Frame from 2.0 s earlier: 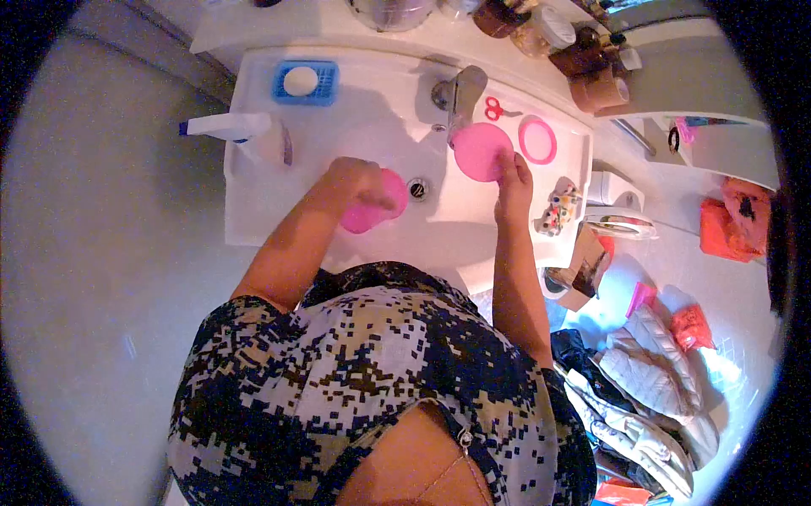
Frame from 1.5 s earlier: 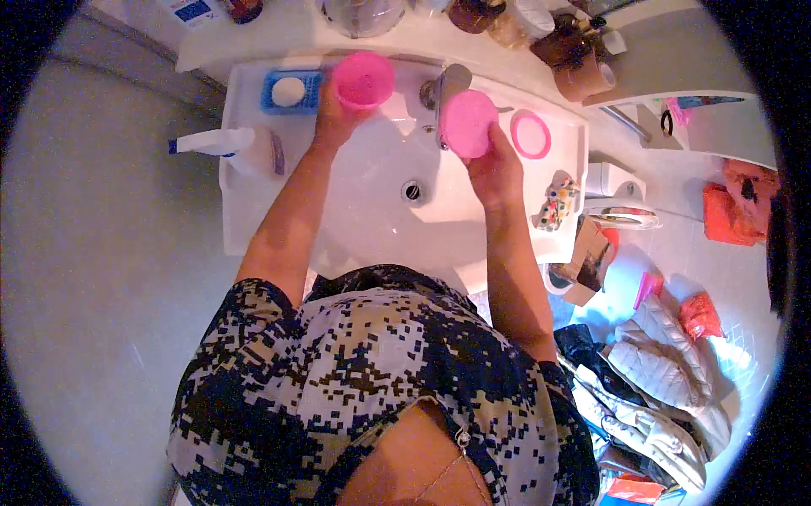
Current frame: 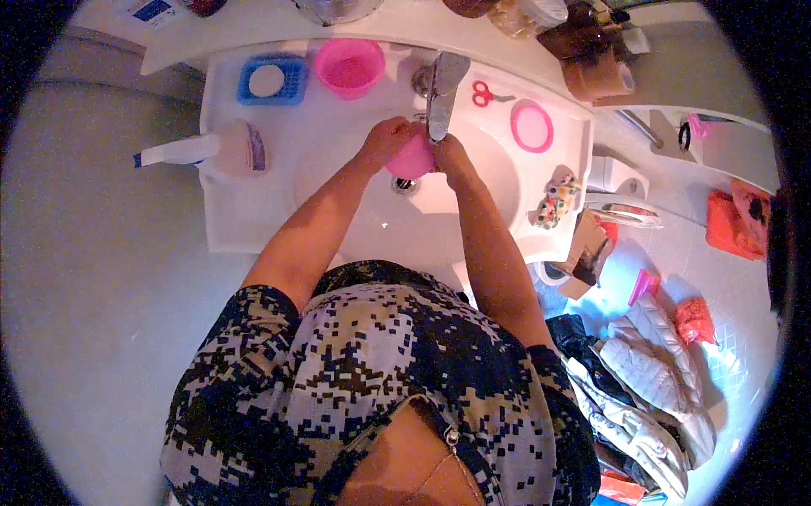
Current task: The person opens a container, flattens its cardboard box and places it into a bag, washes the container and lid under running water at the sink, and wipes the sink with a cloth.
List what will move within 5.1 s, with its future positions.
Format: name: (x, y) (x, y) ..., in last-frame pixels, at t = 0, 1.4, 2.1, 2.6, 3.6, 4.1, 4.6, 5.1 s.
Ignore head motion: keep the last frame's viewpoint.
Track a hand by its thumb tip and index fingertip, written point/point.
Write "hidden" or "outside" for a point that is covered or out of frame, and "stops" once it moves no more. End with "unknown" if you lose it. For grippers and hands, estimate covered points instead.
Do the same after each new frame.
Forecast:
round pink lid: (412, 153) (414, 143) (422, 139) (418, 138) (413, 131) (415, 141) (413, 144) (402, 143)
left hand: (415, 130)/(413, 131) (403, 128)/(408, 129) (424, 131)/(427, 133) (419, 126)/(430, 125) (398, 124)/(401, 126) (408, 147)/(410, 141) (407, 151)/(407, 140) (396, 142)/(395, 138)
right hand: (421, 136)/(419, 136) (431, 150)/(431, 149) (436, 144)/(440, 141) (425, 159)/(431, 133) (430, 138)/(434, 133) (432, 136)/(443, 131) (421, 139)/(426, 130) (446, 133)/(455, 124)

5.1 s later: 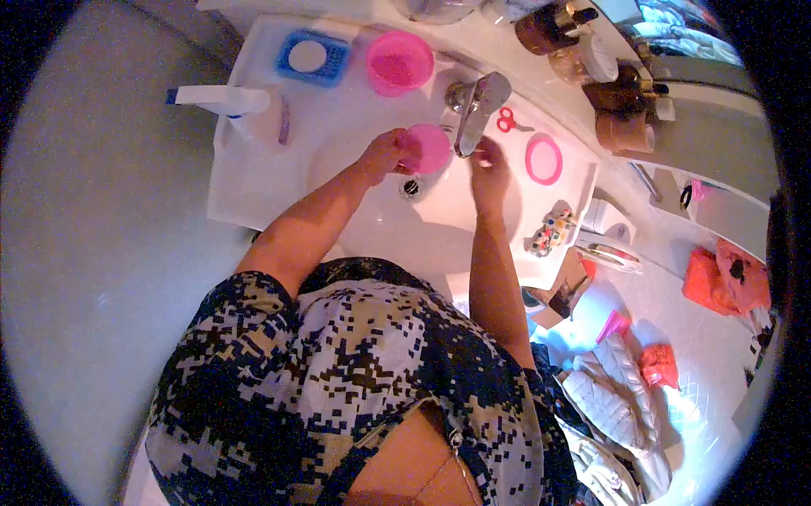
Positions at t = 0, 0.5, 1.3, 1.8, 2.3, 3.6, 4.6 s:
pink plastic container: (399, 65) (399, 65) (399, 65) (397, 65) (375, 155) (350, 175) (376, 203)
round pink lid: (426, 149) (419, 156) (538, 178) (544, 164) stops
colorful dotted cloth: (553, 231) (553, 231) (553, 231) (553, 231) (562, 227) (378, 228) (530, 266)
left hand: (420, 148)/(419, 143) (412, 154)/(413, 146) (401, 106)/(364, 56) (417, 89)/(362, 33) (360, 135)/(397, 138) (336, 156)/(351, 156) (361, 171)/(403, 175)
right hand: (469, 149)/(479, 143) (460, 160)/(472, 129) (547, 191)/(551, 189) (554, 176)/(567, 180) (531, 235)/(561, 220) (374, 246)/(366, 222) (536, 255)/(548, 245)

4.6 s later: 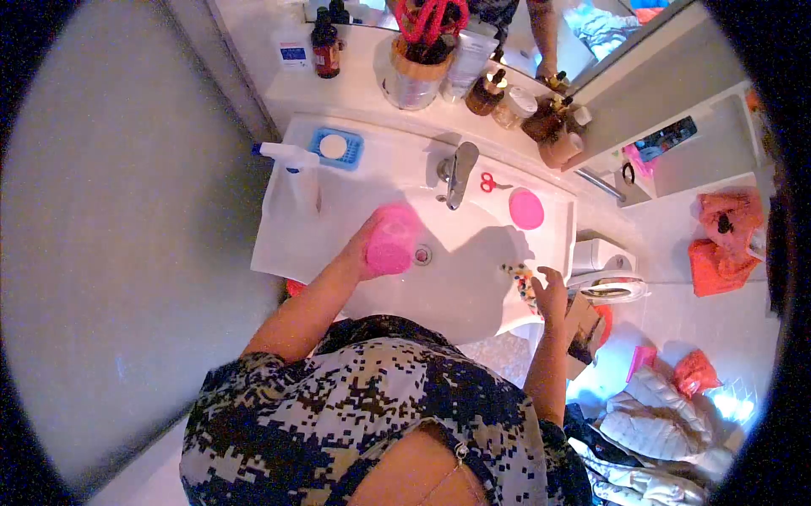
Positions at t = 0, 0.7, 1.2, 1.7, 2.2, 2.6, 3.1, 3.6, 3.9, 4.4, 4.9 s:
pink plastic container: (392, 239) (419, 239) (433, 241) (430, 247) (455, 251) (485, 267) (460, 268) (486, 274) (456, 262) (480, 283) (484, 284)
colorful dotted cloth: (525, 285) hidden hidden hidden (542, 296) stops
left hand: (380, 212)/(409, 218) (397, 229)/(423, 235) (416, 218)/(435, 220) (408, 235)/(430, 238) (440, 249)/(448, 240) (371, 253)/(373, 250) (382, 277)/(381, 271) (393, 273)/(388, 266) (387, 285)/(382, 274) (392, 281)/(387, 269) (394, 282)/(389, 270)
right hand: (531, 282)/(540, 272) (513, 268)/(514, 258) (511, 266)/(510, 258) (496, 279)/(496, 270) (457, 275)/(486, 237) (469, 288)/(484, 255) (466, 290)/(475, 254) (505, 306)/(501, 242) (459, 293)/(468, 247) (506, 302)/(494, 245) (509, 300)/(499, 254)

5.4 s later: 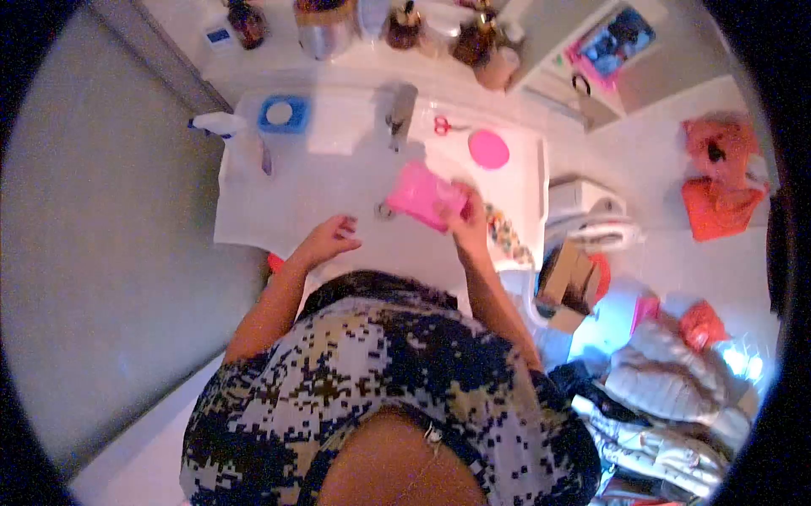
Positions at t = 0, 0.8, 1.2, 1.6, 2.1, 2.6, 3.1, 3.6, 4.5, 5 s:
pink plastic container: (424, 197) (418, 203) (318, 209) (363, 210) (395, 192) (513, 175) (525, 169) stops
colorful dotted cloth: (507, 235) (507, 235) (507, 235) (507, 235) (507, 235) (507, 235) (507, 235) (507, 235) (507, 235) (496, 201)
left hand: (359, 246)/(353, 219) (416, 248)/(400, 172) (322, 241)/(371, 203) (350, 231)/(374, 188) (389, 222)/(387, 167) (378, 245)/(377, 208) (333, 250)/(326, 232) (333, 250)/(327, 247) stops
right hand: (439, 210)/(452, 184) (410, 250)/(430, 180) (443, 229)/(442, 207) (453, 233)/(453, 223) (426, 229)/(451, 175) (507, 191)/(541, 161) (479, 181)/(490, 152) (473, 167)/(475, 161) (479, 200)/(488, 184) (467, 201)/(464, 191)

